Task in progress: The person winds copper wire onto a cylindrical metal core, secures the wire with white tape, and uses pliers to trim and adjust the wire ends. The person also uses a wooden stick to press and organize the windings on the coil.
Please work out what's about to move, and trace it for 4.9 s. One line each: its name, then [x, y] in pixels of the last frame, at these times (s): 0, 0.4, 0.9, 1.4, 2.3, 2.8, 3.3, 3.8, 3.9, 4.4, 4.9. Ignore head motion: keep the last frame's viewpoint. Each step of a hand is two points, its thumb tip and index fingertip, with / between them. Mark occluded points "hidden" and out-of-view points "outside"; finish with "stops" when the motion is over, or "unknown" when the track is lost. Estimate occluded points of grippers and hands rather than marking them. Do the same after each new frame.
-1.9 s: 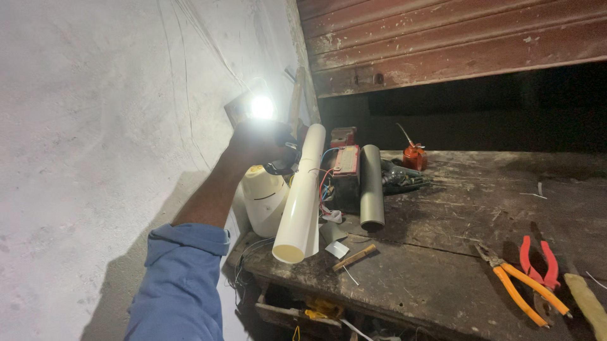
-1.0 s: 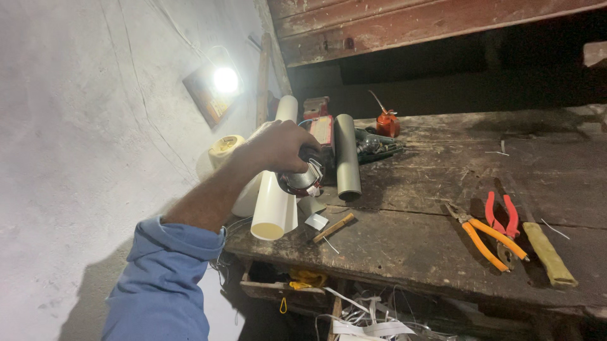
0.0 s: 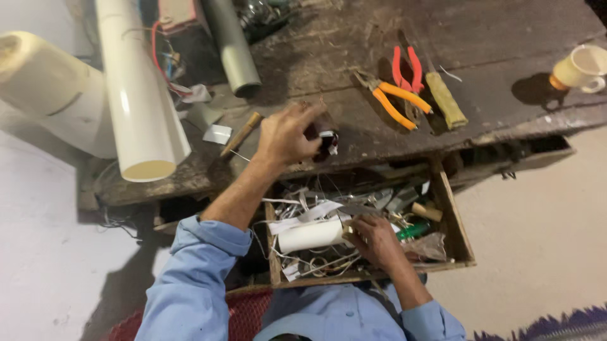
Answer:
cylindrical metal core with copper windings: [320, 137] [317, 131] [326, 126] [326, 126] [326, 126] [326, 126] [336, 132] [336, 139] [335, 137] [300, 137] [284, 134]
long thin wooden stick: hidden hidden hidden hidden hidden [383, 191] [376, 192] [378, 193] [377, 193] [379, 189] [401, 189]
left hand: [323, 136]/[329, 98] [318, 133]/[314, 100] [299, 160]/[299, 111] [312, 166]/[312, 115] [293, 166]/[283, 130] [305, 160]/[295, 121] [363, 139]/[345, 98] [359, 135]/[353, 110] [356, 137]/[348, 112] [303, 150]/[307, 114] [268, 143]/[290, 113]
right hand: [342, 235]/[344, 223] [357, 248]/[356, 234] [396, 199]/[397, 189] [458, 192]/[461, 183] [403, 184]/[401, 172] [411, 198]/[407, 178] [397, 203]/[402, 178] [396, 205]/[400, 177] [396, 205]/[401, 178] [394, 197]/[399, 180] [311, 138]/[318, 101]

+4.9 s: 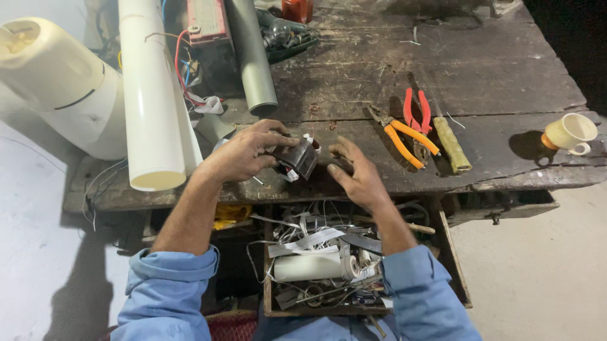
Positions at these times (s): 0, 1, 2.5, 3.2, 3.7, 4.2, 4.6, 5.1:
cylindrical metal core with copper windings: [297, 157] [328, 167] [311, 155] [312, 159] [319, 168] [311, 168] stops
wooden drawer full of scraps and tools: [358, 260] [358, 260] [358, 260] [358, 260] [358, 260] [358, 260] [358, 260] [347, 256]
left hand: [280, 165]/[308, 138] [311, 130]/[302, 112] [293, 118]/[307, 114] [294, 123]/[308, 117] [311, 141]/[320, 129] [302, 152]/[301, 132] [292, 219]/[291, 210] [353, 318]/[364, 299]
right hand: [322, 164]/[333, 129] [338, 219]/[350, 198] [325, 185]/[330, 164] [322, 199]/[328, 181] [319, 206]/[319, 189] [371, 234]/[374, 219] [519, 311]/[519, 306] [358, 317]/[357, 309]

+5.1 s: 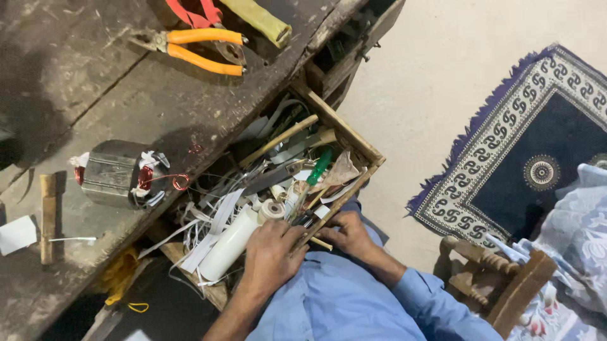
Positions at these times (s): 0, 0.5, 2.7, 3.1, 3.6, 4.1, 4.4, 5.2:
wooden drawer full of scraps and tools: [273, 194] [235, 167] [220, 190] [256, 146] [244, 165] stops
blue spool of copper wire: hidden [404, 165] [390, 163] [430, 136] [498, 122] [427, 159] [383, 182] [373, 173]
thin strand of copper wire: hidden hidden hidden hidden [432, 178] [385, 174] hidden hidden
left hand: [308, 248]/[305, 227] [273, 182]/[264, 158] unknown
right hand: [319, 232]/[315, 225] [261, 185]/[262, 175] [390, 174]/[394, 170] [450, 150]/[452, 149] [552, 158]/[536, 160] [449, 150]/[449, 155] [395, 172]/[398, 173] [371, 168]/[379, 158]

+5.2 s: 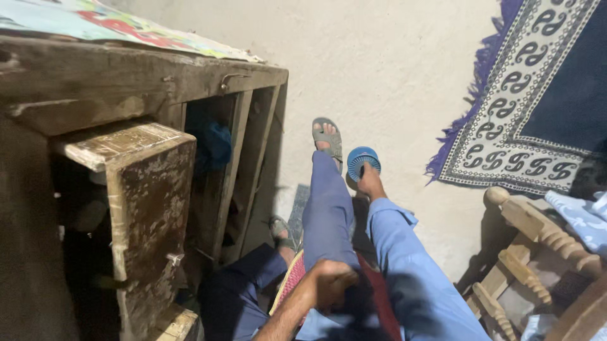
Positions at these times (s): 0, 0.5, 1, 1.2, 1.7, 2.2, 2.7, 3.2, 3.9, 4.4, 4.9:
blue spool of copper wire: [363, 164] [361, 177] stops
thin strand of copper wire: hidden hidden [326, 317] outside outside outside outside outside outside outside outside
left hand: [364, 272]/[363, 284] [369, 280]/[367, 291] [325, 328]/[334, 310] outside outside outside outside outside outside outside outside
right hand: [353, 172]/[361, 148] [353, 222]/[351, 209] [385, 314]/[391, 283] outside outside outside outside outside outside outside outside

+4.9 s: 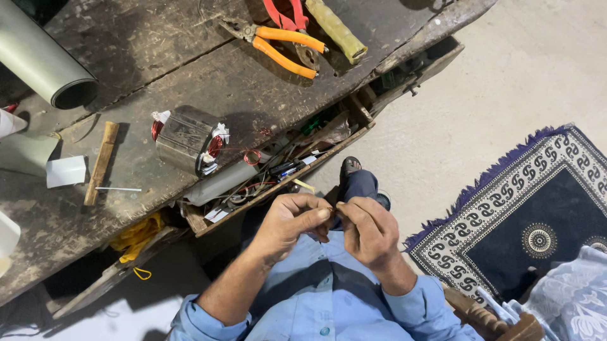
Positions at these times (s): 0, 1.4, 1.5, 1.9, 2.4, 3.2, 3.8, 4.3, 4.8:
thin strand of copper wire: [335, 209] [323, 212] [322, 211] [336, 216] [333, 213] [333, 215] [331, 215] [334, 214] [311, 221]
left hand: [323, 212]/[328, 214] [317, 216]/[324, 202] [314, 217]/[326, 207] [320, 231]/[336, 223] [317, 211]/[325, 206] [326, 221]/[323, 219] [322, 227]/[327, 219] [320, 221]/[326, 218] [300, 205]/[303, 203]
right hand: [347, 208]/[344, 203] [331, 220]/[330, 213] [332, 219]/[330, 213] [339, 213]/[333, 216] [339, 214]/[343, 210] [339, 212]/[338, 208] [344, 212]/[342, 212] [346, 214]/[345, 211] [323, 230]/[320, 231]

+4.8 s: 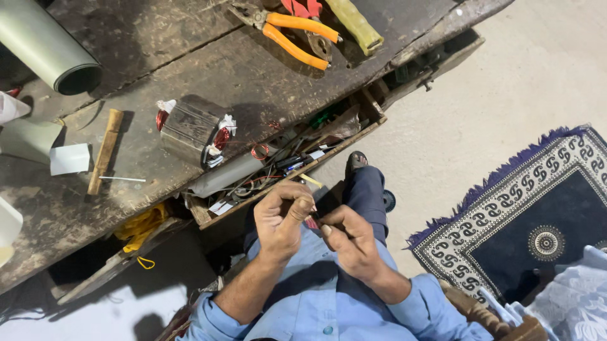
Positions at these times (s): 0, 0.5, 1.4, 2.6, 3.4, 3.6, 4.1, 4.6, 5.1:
thin strand of copper wire: [317, 218] [325, 204] [344, 184] [345, 168] [313, 154] [312, 151] [329, 154] [327, 166] [324, 172]
orange-handled pliers: [286, 33] [286, 33] [286, 33] [286, 33] [268, 25] [278, 29] [356, 175] [353, 182] [358, 187]
left hand: [306, 202]/[309, 200] [316, 209]/[322, 205] [343, 208]/[356, 196] [339, 183]/[350, 180] [305, 160]/[316, 159] [302, 162]/[313, 165] [316, 166]/[328, 171] [315, 171]/[324, 177] [316, 177]/[325, 182]
right hand: [328, 227]/[325, 228] [332, 217]/[329, 222] [367, 219]/[361, 222] [351, 211]/[344, 212] [261, 45]/[276, 21] [269, 40]/[288, 22] [351, 190]/[344, 178] [344, 196]/[343, 180] [351, 198]/[354, 189]

